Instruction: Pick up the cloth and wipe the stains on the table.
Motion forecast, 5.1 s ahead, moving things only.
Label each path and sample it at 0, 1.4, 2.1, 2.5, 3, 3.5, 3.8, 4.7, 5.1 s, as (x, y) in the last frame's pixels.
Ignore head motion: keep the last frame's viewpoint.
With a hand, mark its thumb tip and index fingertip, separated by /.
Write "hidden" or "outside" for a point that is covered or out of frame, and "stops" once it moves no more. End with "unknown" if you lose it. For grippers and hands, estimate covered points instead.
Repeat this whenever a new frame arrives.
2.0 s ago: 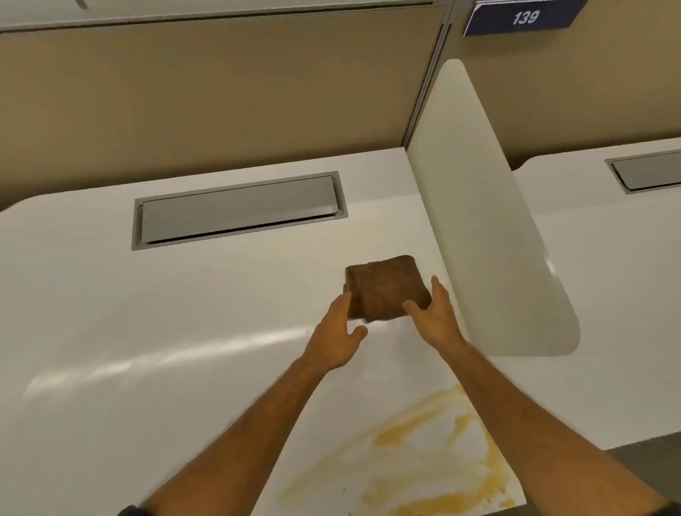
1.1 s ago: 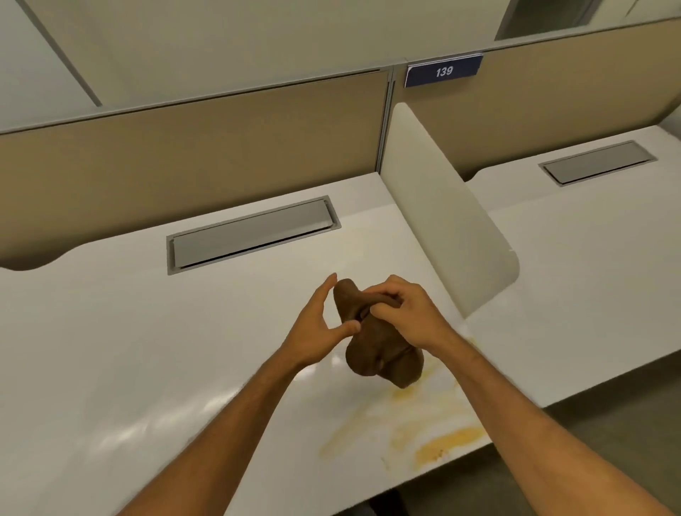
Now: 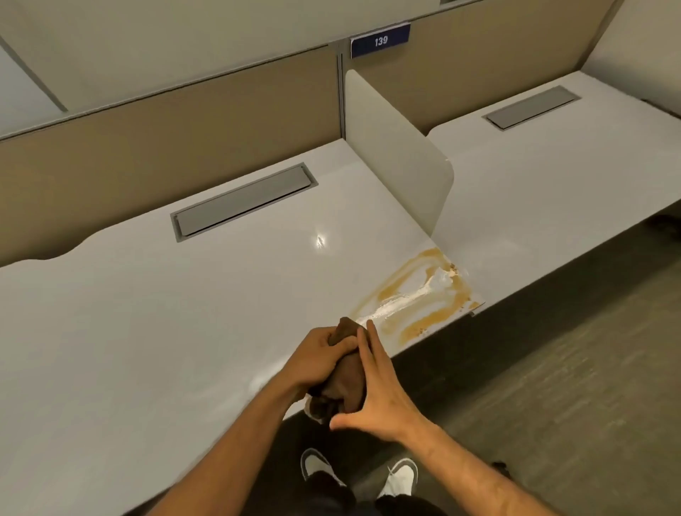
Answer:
brown cloth: (343, 375) (348, 310) (339, 353) (365, 306) (380, 322) (395, 316) (380, 313) (374, 315) (391, 281)
left hand: (359, 334)/(361, 346) (310, 344)/(308, 314) (307, 341)/(300, 311) (308, 343)/(300, 311) (332, 319)/(330, 295) (348, 308)/(347, 282) (350, 309)/(349, 283) (346, 307)/(345, 282) (346, 305)/(340, 275)
right hand: (326, 426)/(356, 328) (344, 323)/(354, 300) (350, 371)/(349, 344) (357, 320)/(371, 298) (379, 337)/(393, 318) (373, 329)/(403, 319) (366, 322)/(380, 305) (371, 316)/(370, 298) (381, 278)/(403, 269)

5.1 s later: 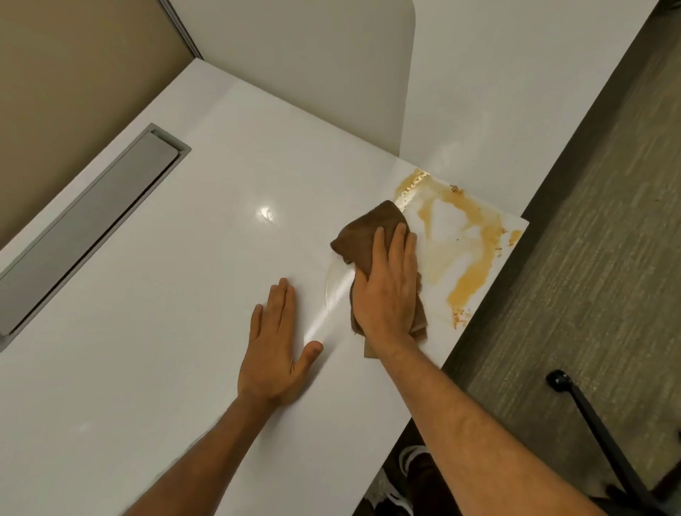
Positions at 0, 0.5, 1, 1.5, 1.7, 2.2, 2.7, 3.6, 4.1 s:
brown cloth: (375, 261) (328, 278) (367, 345) (426, 313) (396, 339) (424, 279) (407, 353) (445, 355) (363, 314)
left hand: (319, 337)/(288, 286) (309, 331)/(272, 284) (313, 337)/(282, 288) (317, 337)/(291, 289) (318, 338)/(291, 290) (324, 340)/(297, 289) (325, 341)/(298, 289) (327, 340)/(299, 288) (305, 331)/(296, 289)
right hand: (356, 260)/(383, 229) (315, 299)/(313, 272) (382, 362)/(374, 322) (418, 356)/(428, 310) (393, 370)/(390, 330) (393, 310)/(420, 267) (420, 371)/(405, 336) (441, 315)/(427, 286) (374, 341)/(357, 300)

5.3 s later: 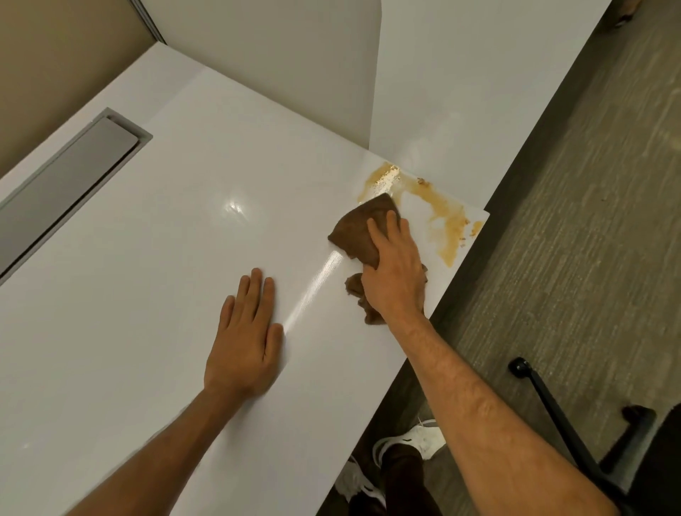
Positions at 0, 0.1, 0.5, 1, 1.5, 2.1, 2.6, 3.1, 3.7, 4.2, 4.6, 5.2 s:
brown cloth: (368, 243) (355, 249) (310, 376) (416, 330) (467, 246) (428, 334) (413, 253) (375, 211) (284, 239) (358, 336) (378, 241) (278, 197)
left hand: (273, 323)/(265, 279) (273, 322)/(265, 279) (267, 320)/(263, 281) (267, 321)/(264, 279) (277, 322)/(266, 279) (278, 324)/(266, 280) (279, 323)/(266, 279) (281, 323)/(266, 278) (280, 318)/(239, 272) (279, 319)/(248, 275) (278, 317)/(237, 275) (272, 314)/(227, 274)
right hand: (368, 264)/(373, 223) (358, 275)/(351, 233) (305, 431)/(290, 383) (414, 331)/(412, 293) (478, 258)/(468, 221) (446, 321)/(419, 299) (401, 277)/(398, 241) (352, 218)/(364, 188) (255, 258)/(244, 239) (351, 374)/(324, 341) (374, 221)/(362, 197) (243, 208)/(251, 177)

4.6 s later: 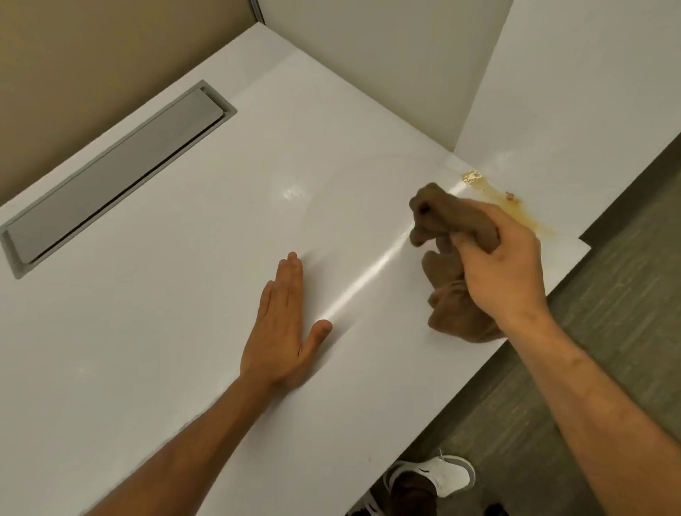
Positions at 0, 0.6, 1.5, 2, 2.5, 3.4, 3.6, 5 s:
brown cloth: (455, 255) (347, 189) (401, 421) (589, 301) (526, 237) (518, 240) (496, 249) (499, 244)
left hand: (326, 314)/(293, 261) (321, 310)/(284, 258) (329, 319)/(306, 268) (416, 280)/(401, 230) (433, 261)/(410, 211) (431, 262)/(412, 209) (431, 263)/(411, 210) (429, 258)/(408, 213)
right hand: (455, 232)/(447, 202) (311, 194)/(324, 164) (414, 451)/(386, 441) (587, 300)/(607, 259) (506, 250)/(543, 217) (493, 240)/(515, 212) (478, 264)/(497, 233) (473, 221)/(490, 202)

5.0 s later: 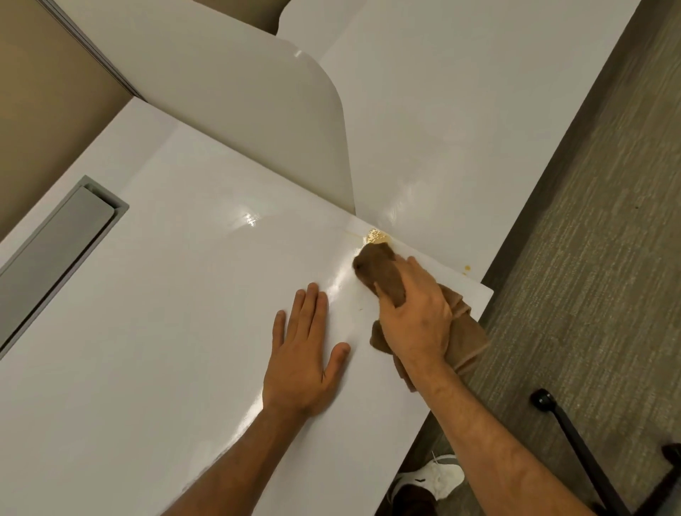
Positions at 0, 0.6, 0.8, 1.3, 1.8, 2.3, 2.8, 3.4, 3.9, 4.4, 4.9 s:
brown cloth: (410, 309) (418, 284) (409, 279) (374, 289) (414, 279) (396, 290) (343, 411) (346, 265) (281, 331) (360, 444) outside
left hand: (346, 339)/(319, 291) (345, 337)/(320, 291) (346, 338)/(319, 291) (336, 336)/(325, 295) (338, 338)/(314, 291) (311, 336)/(292, 294) (252, 410)/(237, 359) (251, 407)/(220, 357) (243, 414)/(210, 358) (289, 434)/(274, 365) (396, 444)/(392, 377)
right hand: (382, 289)/(393, 266) (411, 256)/(420, 241) (376, 249)/(400, 231) (340, 308)/(336, 273) (381, 284)/(401, 242) (362, 296)/(377, 254) (344, 437)/(342, 391) (318, 258)/(346, 229) (264, 364)/(248, 328) (366, 481)/(340, 450) (497, 507)/(503, 475)

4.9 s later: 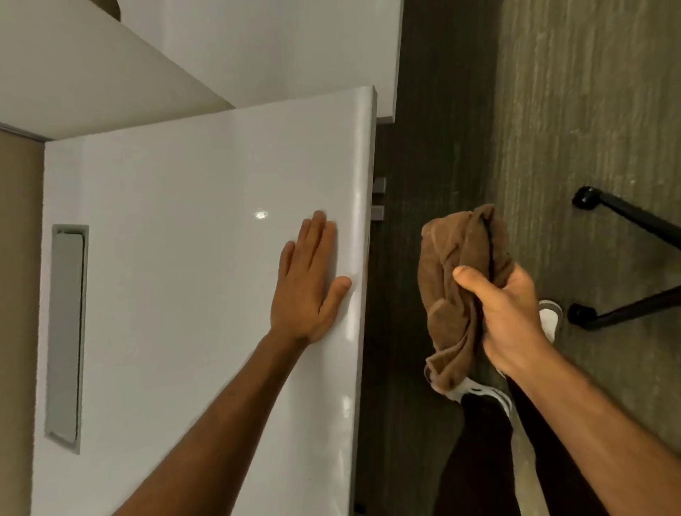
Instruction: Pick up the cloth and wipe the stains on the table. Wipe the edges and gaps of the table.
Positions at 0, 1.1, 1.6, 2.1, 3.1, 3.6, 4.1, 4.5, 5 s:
brown cloth: (460, 289) (368, 332) (366, 279) (364, 278) (362, 277) (367, 195) (366, 228) (369, 179) (371, 234)
right hand: (448, 267)/(457, 243) (360, 358)/(376, 307) (365, 292)/(372, 254) (361, 287)/(378, 255) (349, 301)/(366, 261) (355, 221)/(381, 180) (360, 247)/(378, 208) (369, 198)/(378, 157) (354, 248)/(363, 210)

